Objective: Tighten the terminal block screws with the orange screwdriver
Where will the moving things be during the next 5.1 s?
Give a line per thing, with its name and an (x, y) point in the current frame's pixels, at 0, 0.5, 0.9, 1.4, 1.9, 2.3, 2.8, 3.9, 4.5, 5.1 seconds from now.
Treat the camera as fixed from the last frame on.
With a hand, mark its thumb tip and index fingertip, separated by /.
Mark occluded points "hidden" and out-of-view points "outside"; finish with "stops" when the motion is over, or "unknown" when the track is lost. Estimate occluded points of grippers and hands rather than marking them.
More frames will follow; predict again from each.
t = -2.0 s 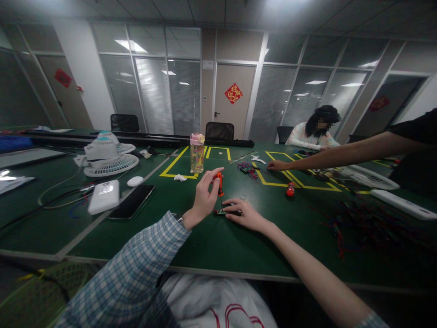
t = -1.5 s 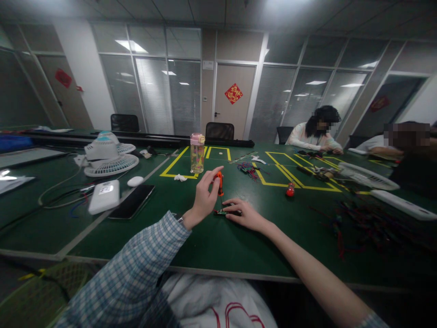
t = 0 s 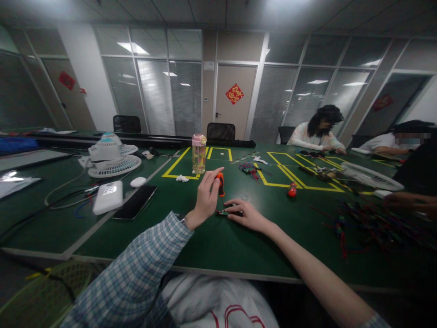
left hand: (217, 179)/(224, 169) (220, 179)/(225, 172) (222, 178)/(221, 165) (214, 174)/(217, 165) (219, 175)/(221, 168) (229, 179)/(226, 172) (234, 180)/(236, 172) (220, 177)/(228, 170) (230, 182)/(231, 174) (228, 181)/(231, 173)

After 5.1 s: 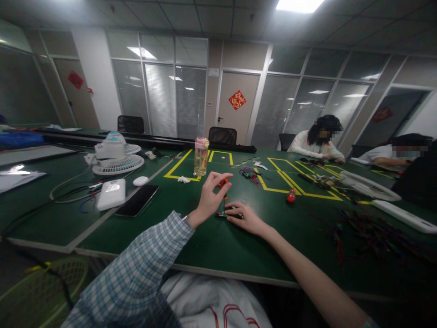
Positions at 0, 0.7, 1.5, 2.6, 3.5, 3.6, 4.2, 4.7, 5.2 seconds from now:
left hand: (229, 183)/(232, 176) (223, 180)/(228, 170) (225, 181)/(229, 174) (220, 179)/(226, 169) (223, 179)/(228, 171) (221, 179)/(227, 169) (223, 181)/(227, 171) (223, 182)/(227, 170) (226, 180)/(232, 171)

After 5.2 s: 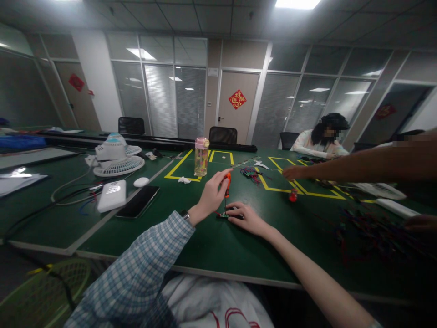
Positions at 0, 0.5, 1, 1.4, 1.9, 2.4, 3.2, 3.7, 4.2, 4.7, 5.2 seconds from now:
left hand: (227, 180)/(232, 171) (239, 184)/(232, 180) (239, 182)/(238, 181) (240, 185)/(245, 182) (232, 178)/(234, 175) (230, 180)/(232, 176) (230, 183)/(233, 172) (226, 182)/(229, 170) (225, 183)/(232, 172) stops

